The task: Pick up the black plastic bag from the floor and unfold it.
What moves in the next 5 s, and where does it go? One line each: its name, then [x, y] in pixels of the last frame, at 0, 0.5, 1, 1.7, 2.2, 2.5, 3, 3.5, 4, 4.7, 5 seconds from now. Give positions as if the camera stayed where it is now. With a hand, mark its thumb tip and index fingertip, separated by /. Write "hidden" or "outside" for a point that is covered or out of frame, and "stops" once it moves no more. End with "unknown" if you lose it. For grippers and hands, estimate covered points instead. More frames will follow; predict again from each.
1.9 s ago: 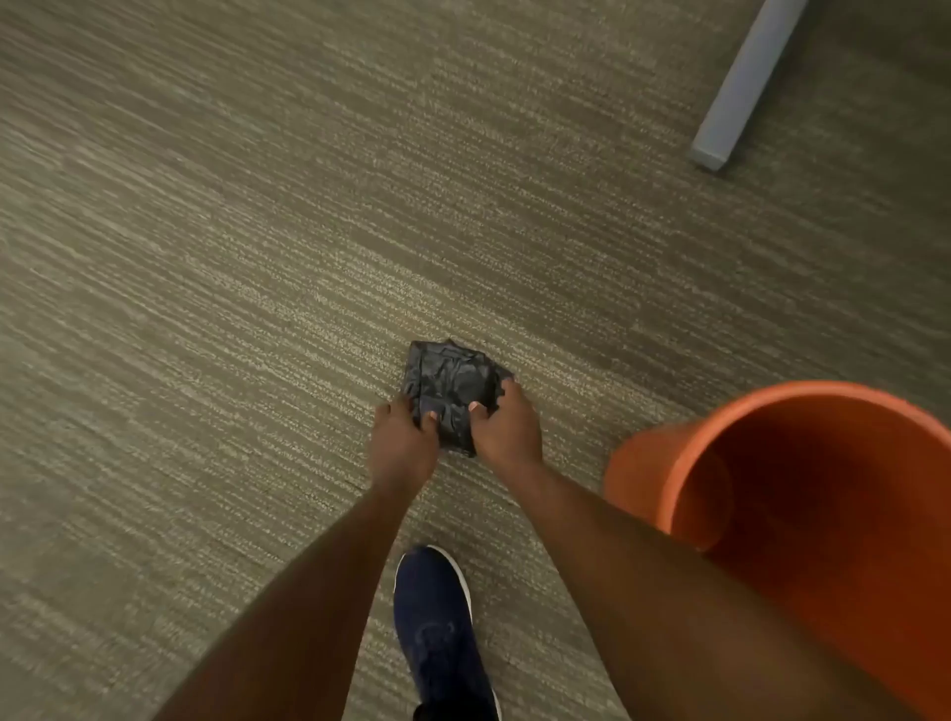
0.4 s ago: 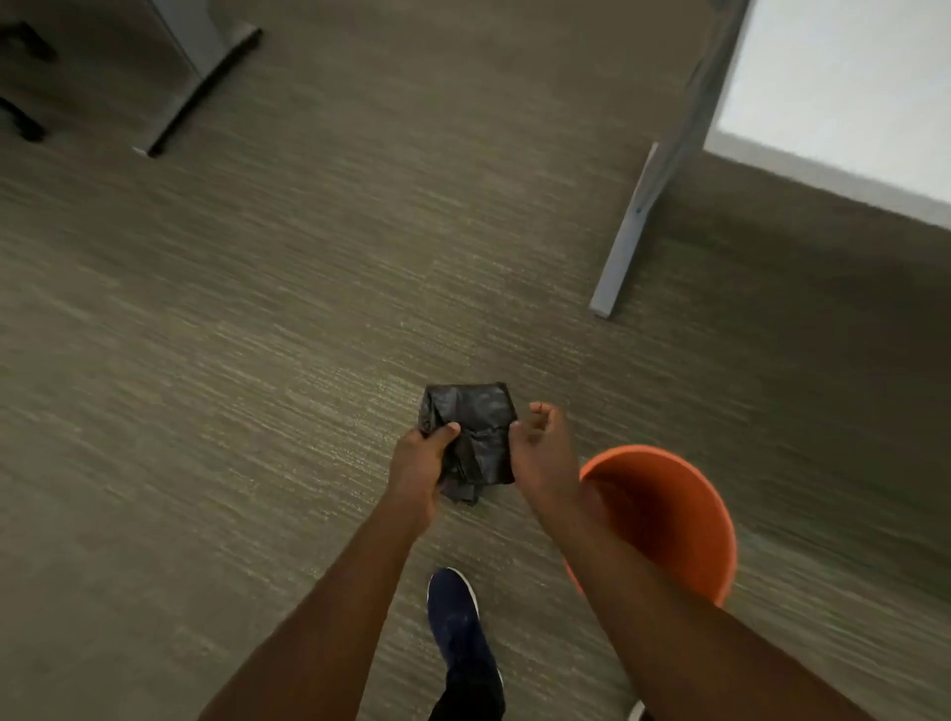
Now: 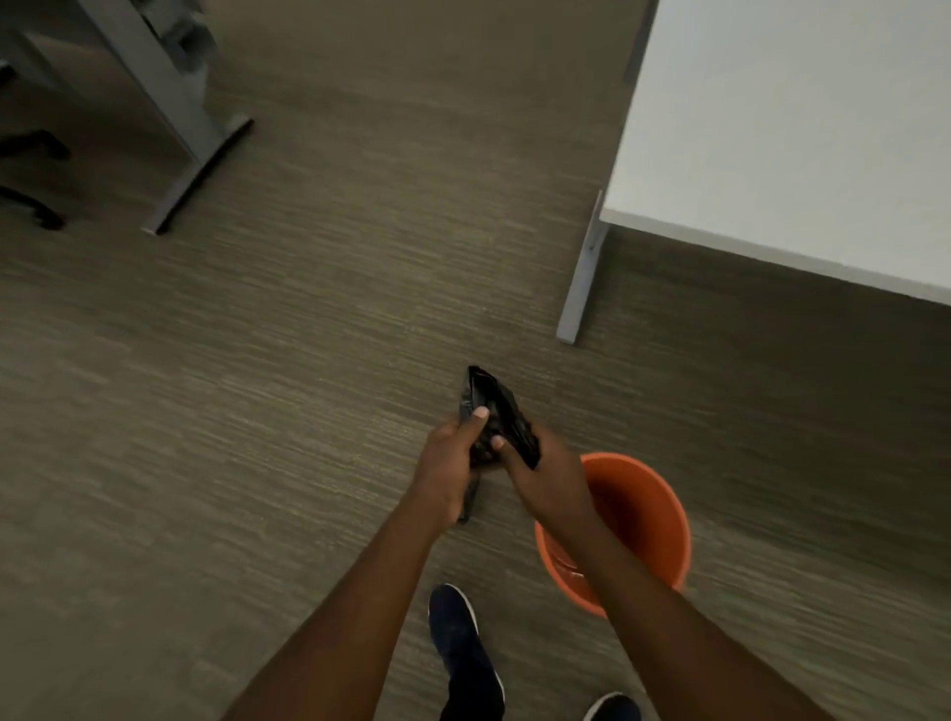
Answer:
black plastic bag: [495, 416] [624, 499] [679, 527] [682, 510] [722, 492] [704, 524] [715, 539] [719, 525] [649, 528] [721, 543] [701, 521]
left hand: [482, 411]/[499, 414] [544, 481]/[553, 486] [575, 460]/[571, 473] [675, 474]/[688, 463] [656, 497]/[626, 490] [710, 530]/[676, 524] [673, 535]/[658, 551] [663, 520]/[649, 509] [647, 436]/[662, 452] [657, 493]/[670, 493] [627, 490]/[645, 488]
right hand: [494, 435]/[498, 416] [682, 474]/[654, 487] [769, 501]/[753, 515] [691, 507]/[664, 500] [782, 492]/[789, 490] [702, 476]/[683, 488] [741, 485]/[741, 476] [657, 607]/[637, 594] [670, 566]/[655, 551] [758, 477]/[698, 490] [751, 510]/[749, 519]

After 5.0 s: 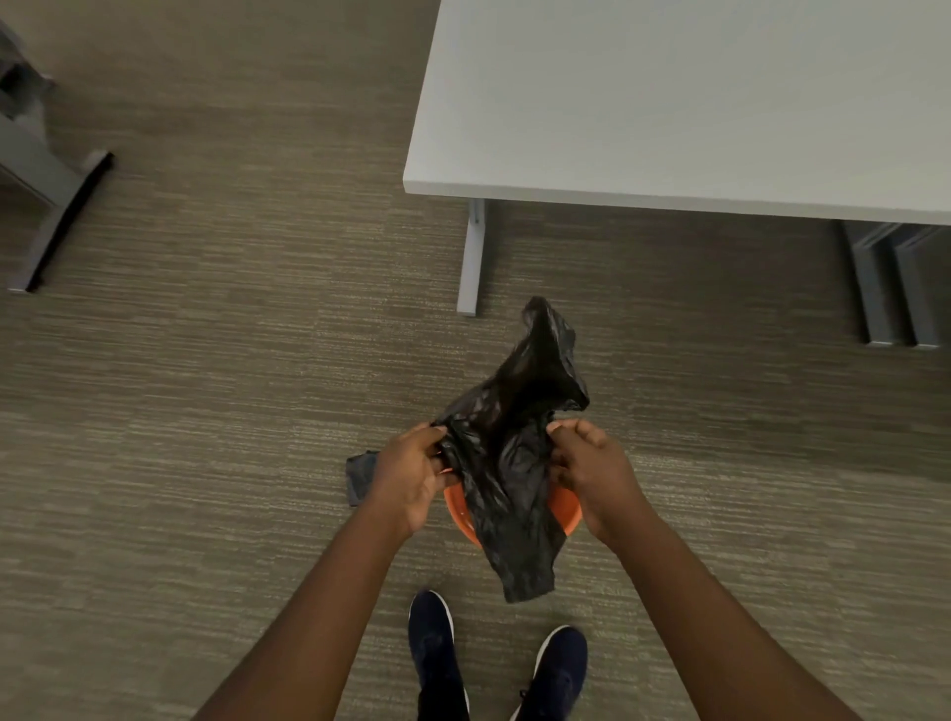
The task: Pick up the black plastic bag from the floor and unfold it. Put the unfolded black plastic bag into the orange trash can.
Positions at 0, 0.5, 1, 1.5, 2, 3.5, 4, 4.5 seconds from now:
black plastic bag: [510, 446] [513, 445] [515, 450] [527, 498] [520, 481] [509, 440] [513, 452] [514, 466]
left hand: [445, 434]/[462, 428] [402, 418]/[438, 421] [408, 427]/[425, 442] [409, 491]/[422, 479] [421, 444]/[426, 464] [446, 411]/[454, 424] [450, 453]/[456, 457] [446, 473]/[447, 488]
right hand: [548, 426]/[545, 434] [613, 447]/[596, 433] [619, 426]/[605, 443] [636, 491]/[622, 479] [611, 451]/[603, 468] [567, 401]/[567, 415] [565, 434]/[568, 446] [580, 483]/[580, 491]

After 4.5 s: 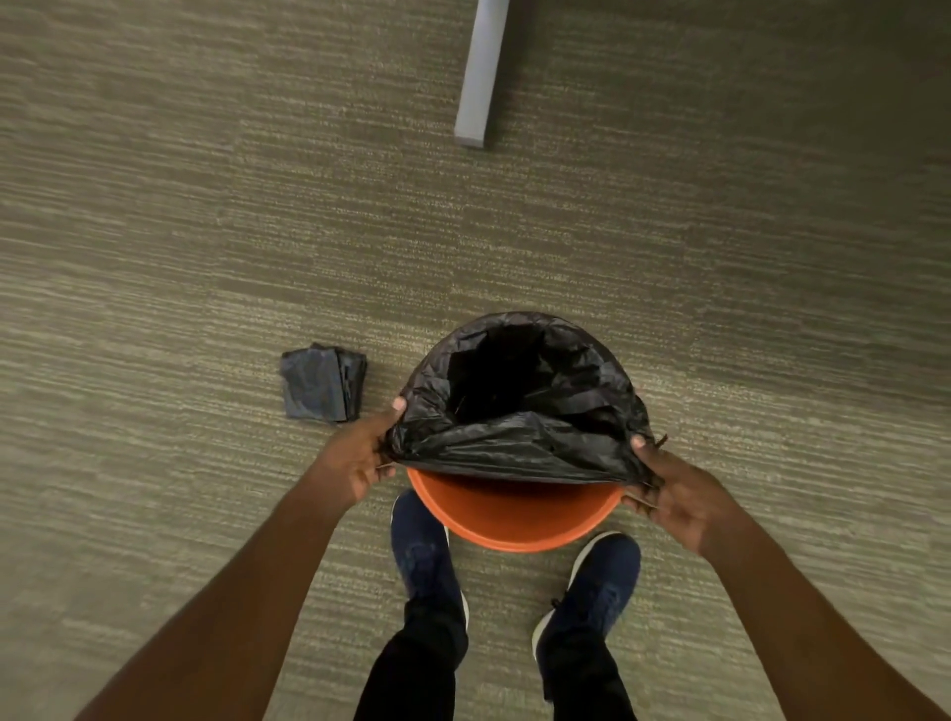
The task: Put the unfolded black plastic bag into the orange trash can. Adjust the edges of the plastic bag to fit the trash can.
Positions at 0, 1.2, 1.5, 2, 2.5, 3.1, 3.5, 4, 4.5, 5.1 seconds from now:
black plastic bag: [520, 401] [514, 433] [525, 382] [540, 374] [518, 390] [477, 384] [505, 358] [530, 358] [541, 348] [541, 346]
orange trash can: [516, 483] [516, 483] [520, 438] [532, 407] [515, 412] [474, 410] [500, 384] [521, 374] [533, 361] [532, 357]
left hand: [406, 404]/[409, 424] [414, 495]/[394, 456] [419, 406]/[405, 384] [453, 402]/[449, 406] [435, 426]/[433, 432] [409, 442]/[381, 429] [412, 381]/[393, 373] [439, 378]/[412, 359] [443, 375]/[425, 346] [430, 366]/[426, 349]
right hand: [628, 442]/[622, 448] [616, 490]/[613, 481] [618, 449]/[614, 448] [617, 445]/[605, 445] [599, 465]/[583, 461] [576, 437]/[566, 438] [589, 431]/[579, 431] [595, 433]/[576, 413] [629, 441]/[587, 439] [529, 452]/[502, 468]

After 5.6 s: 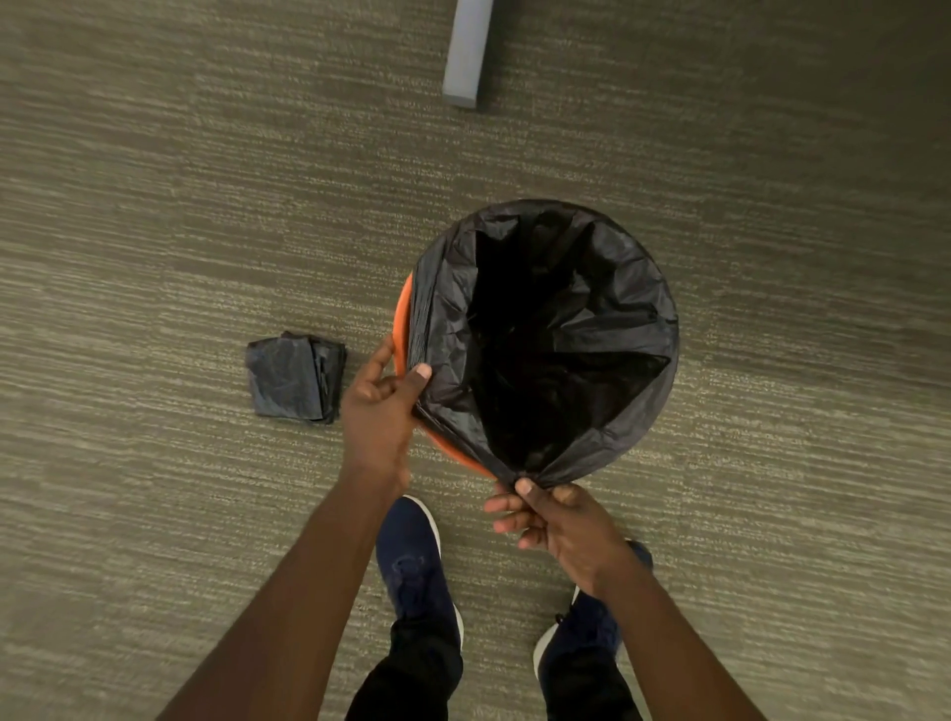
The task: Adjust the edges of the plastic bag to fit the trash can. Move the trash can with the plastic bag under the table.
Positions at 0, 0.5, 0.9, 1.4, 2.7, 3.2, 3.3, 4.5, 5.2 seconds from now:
black plastic bag: [542, 342] [538, 338] [536, 337] [545, 338] [541, 348] [546, 350] [545, 350] [546, 364] [549, 352]
orange trash can: [535, 348] [537, 343] [535, 342] [545, 341] [541, 351] [547, 352] [546, 352] [546, 367] [549, 355]
left hand: [425, 368]/[394, 339] [409, 360]/[408, 332] [397, 330]/[436, 329] [385, 309]/[402, 321] [428, 376]/[417, 343] [432, 359]/[424, 330] [430, 356]/[421, 325] [522, 458]/[461, 438] [498, 429]/[470, 418]
right hand: [520, 476]/[495, 488] [511, 471]/[490, 481] [504, 472]/[485, 481] [546, 481]/[530, 476] [570, 441]/[619, 489] [541, 416]/[556, 389] [534, 409]/[549, 383] [668, 382]/[689, 368] [632, 418]/[627, 416]

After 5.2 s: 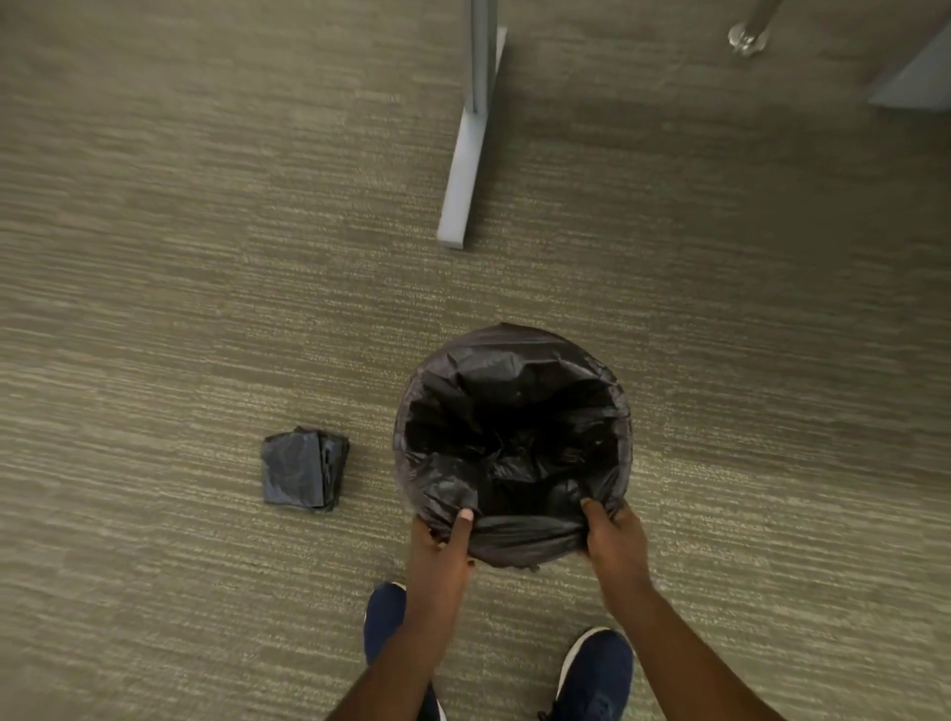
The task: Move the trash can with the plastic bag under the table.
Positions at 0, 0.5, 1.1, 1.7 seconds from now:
black plastic bag: [513, 443] [592, 379] [673, 235] [638, 205]
orange trash can: [513, 446] [592, 383] [673, 239] [636, 216]
left hand: [468, 509]/[448, 500] [510, 467]/[487, 440] [595, 292]/[574, 283] [594, 236]/[588, 229]
right hand: [584, 500]/[583, 498] [680, 466]/[670, 464] [733, 318]/[732, 322] [674, 256]/[668, 268]

